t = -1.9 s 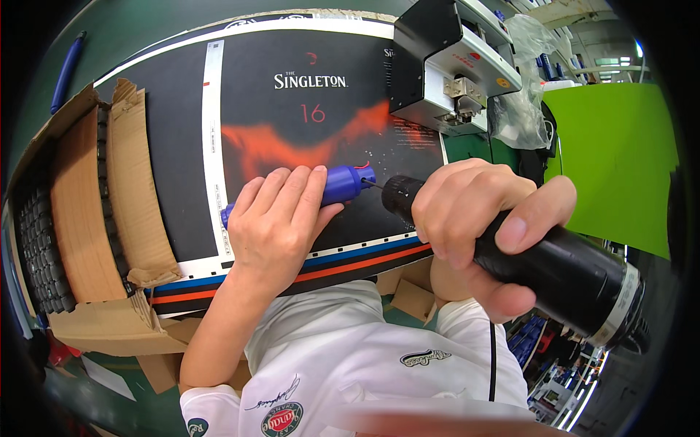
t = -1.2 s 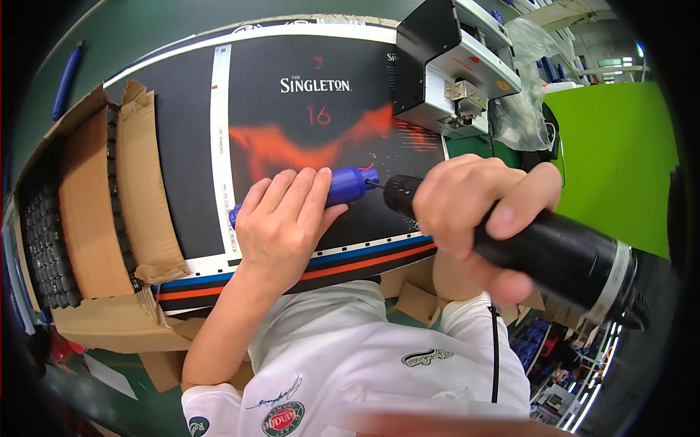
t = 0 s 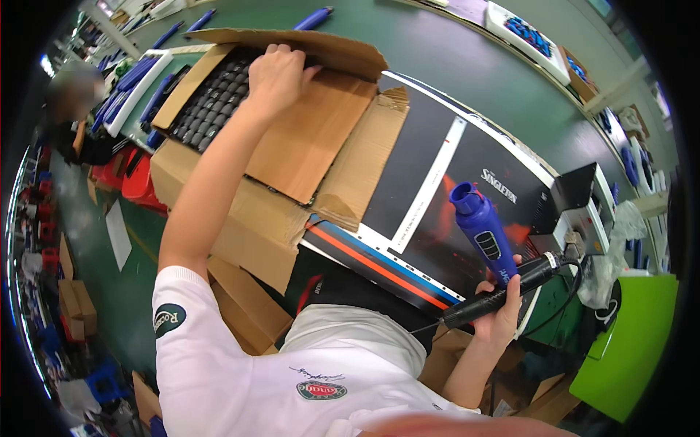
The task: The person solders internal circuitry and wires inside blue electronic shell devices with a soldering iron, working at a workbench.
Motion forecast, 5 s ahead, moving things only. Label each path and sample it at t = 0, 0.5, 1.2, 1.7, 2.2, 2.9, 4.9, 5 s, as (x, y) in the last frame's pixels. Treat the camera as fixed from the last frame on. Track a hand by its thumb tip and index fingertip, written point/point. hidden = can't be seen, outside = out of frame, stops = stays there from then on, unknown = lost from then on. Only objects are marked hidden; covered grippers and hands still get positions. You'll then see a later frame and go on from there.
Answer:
black corded electric screwdriver: (501, 293) (509, 300) (533, 327) (539, 325) (547, 332) (567, 331) (541, 320) (536, 317)
blue cylindrical device shell: (485, 233) (494, 250) (493, 288) (492, 291) (496, 294) (515, 281) (513, 210) (533, 220)
black round cap with circuit board: hidden (365, 181) (440, 240) (449, 250) (444, 254) (447, 240) (472, 245) (480, 254)
left hand: (306, 71)/(294, 65) (356, 194)/(372, 151) (437, 259)/(449, 211) (441, 264)/(457, 237) (436, 266)/(452, 240) (441, 257)/(460, 229) (491, 179)/(500, 162) (501, 180)/(513, 164)
right hand: (516, 278)/(519, 256) (524, 285)/(526, 265) (529, 321)/(542, 304) (527, 323)/(546, 305) (529, 324)/(552, 310) (548, 313)/(575, 301) (563, 308)/(562, 301) (559, 308)/(559, 301)

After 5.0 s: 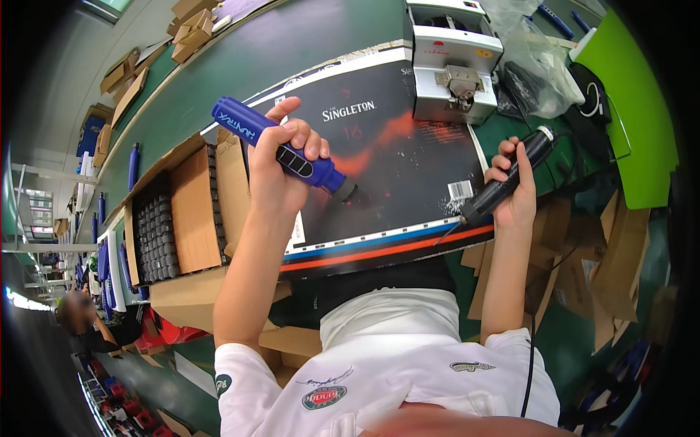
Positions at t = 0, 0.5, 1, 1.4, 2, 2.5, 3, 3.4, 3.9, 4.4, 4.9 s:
black corded electric screwdriver: (505, 178) (506, 181) (507, 178) (507, 178) (510, 183) (519, 177) (512, 172) (506, 174) (523, 178) (574, 133) (543, 48)
blue cylindrical device shell: (280, 145) (292, 103) (307, 107) (306, 103) (289, 81) (280, 54) (262, 56) stops
blue cylindrical device shell: hidden hidden hidden hidden hidden outside outside outside (338, 147) (358, 166) (356, 166)
black round cap with circuit board: (346, 190) (347, 129) (351, 131) (349, 132) (349, 142) hidden hidden hidden hidden hidden hidden
left hand: (289, 126)/(297, 99) (321, 109)/(310, 101) (326, 107)/(312, 108) (326, 102)/(312, 104) (266, 63)/(279, 69) (267, 68)/(279, 48) (359, 23)/(353, 5) (373, 23)/(364, 19) (324, 193)/(326, 156) (346, 202)/(355, 174) (344, 203)/(354, 174)
right hand: (521, 148)/(515, 141) (520, 157)/(515, 147) (517, 162)/(513, 149) (513, 158)/(510, 147) (523, 158)/(518, 148) (543, 160)/(524, 152) (532, 154)/(518, 153) (521, 157)/(510, 152) (552, 153)/(541, 143) (628, 124)/(601, 88) (554, 20)/(525, 9)

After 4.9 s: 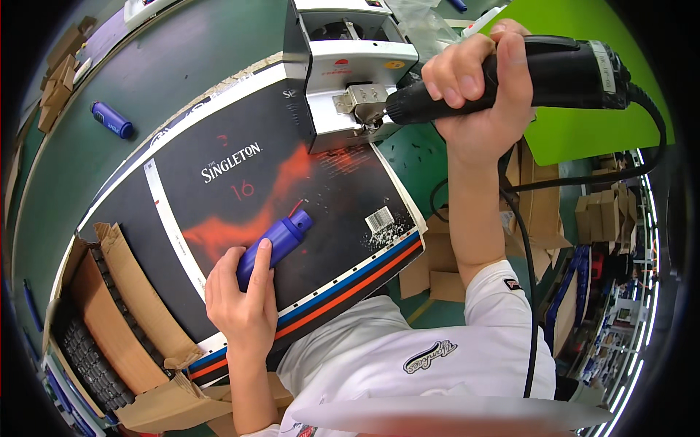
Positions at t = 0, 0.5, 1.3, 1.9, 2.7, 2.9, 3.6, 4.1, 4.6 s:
black corded electric screwdriver: (509, 82) (481, 66) (501, 74) (444, 60) (385, 244) (376, 252) (359, 288) (368, 240) (327, 265)
blue cylindrical device shell: (271, 247) (269, 248) (268, 248) (265, 251) (257, 256) (255, 256) (259, 258) (187, 336) (231, 280)
left hand: (261, 272)/(264, 243) (266, 273)/(264, 243) (269, 271)/(268, 243) (267, 271)/(266, 244) (267, 272)/(268, 241) (269, 271)/(268, 241) (270, 274)/(272, 239) (263, 320)/(216, 279) (134, 387)/(117, 387)
right hand: (528, 50)/(497, 33) (480, 25)/(463, 22) (523, 35)/(489, 16) (442, 23)/(422, 28) (453, 283)/(400, 208) (416, 296)/(381, 220) (329, 332)/(344, 265) (360, 221)/(334, 191) (318, 260)/(303, 217)

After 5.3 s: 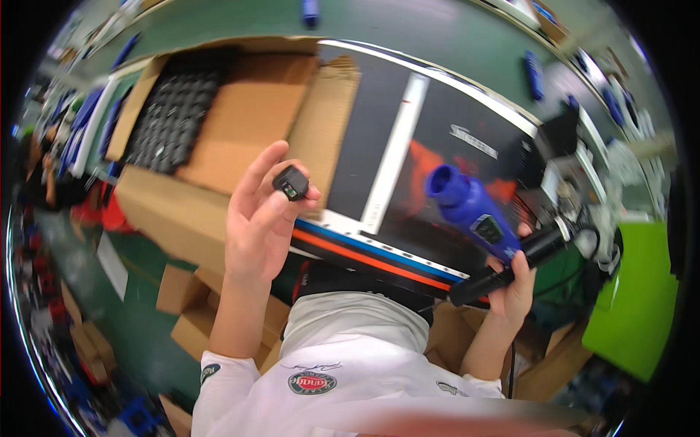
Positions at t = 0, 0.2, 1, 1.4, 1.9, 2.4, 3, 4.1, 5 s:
black corded electric screwdriver: (514, 262) (530, 279) (561, 301) (587, 332) (549, 228) (586, 253) (569, 283) (526, 256) (542, 270)
blue cylindrical device shell: (475, 214) (485, 234) (502, 259) (534, 277) (504, 214) (500, 206) (493, 193) hidden (513, 64)
blue cylindrical device shell: (534, 74) (534, 74) (534, 74) (534, 74) (534, 74) (534, 74) (534, 74) (534, 74) (449, 212)
black round cap with circuit board: (291, 182) (390, 200) (431, 218) (449, 233) hidden hidden (452, 215) hidden hidden
left hand: (279, 196)/(284, 154) (385, 219)/(394, 174) (421, 232)/(440, 198) (440, 250)/(464, 214) (432, 224)/(467, 177) (475, 208)/(489, 193) (479, 188)/(486, 167) (409, 9)/outside (416, 219)/(447, 200)
right hand: (515, 255)/(525, 225) (522, 272)/(537, 249) (529, 300)/(562, 276) (564, 313)/(604, 293) (485, 223)/(525, 191) (559, 233)/(573, 213) (582, 266)/(586, 252) (540, 238)/(528, 234) (565, 279)/(567, 250)

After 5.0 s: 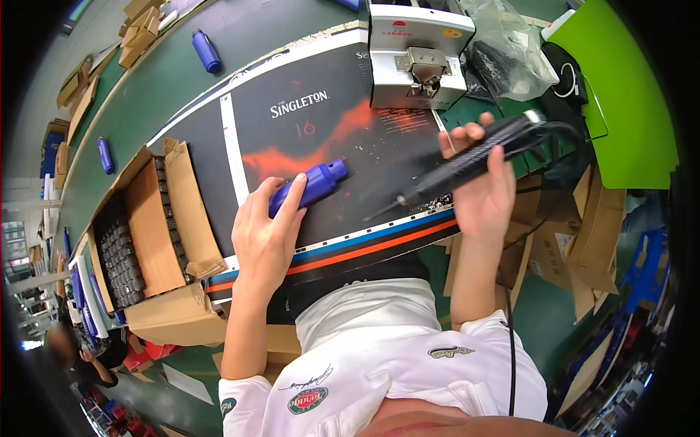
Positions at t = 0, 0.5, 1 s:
black corded electric screwdriver: (470, 162) (557, 118) (546, 34)
blue cylindrical device shell: (305, 189) (321, 191) (315, 194)
left hand: (296, 213)/(300, 179) (309, 213)/(319, 183) (307, 211)/(315, 183)
right hand: (506, 151)/(488, 116) (623, 132)/(578, 62) (633, 74)/outside

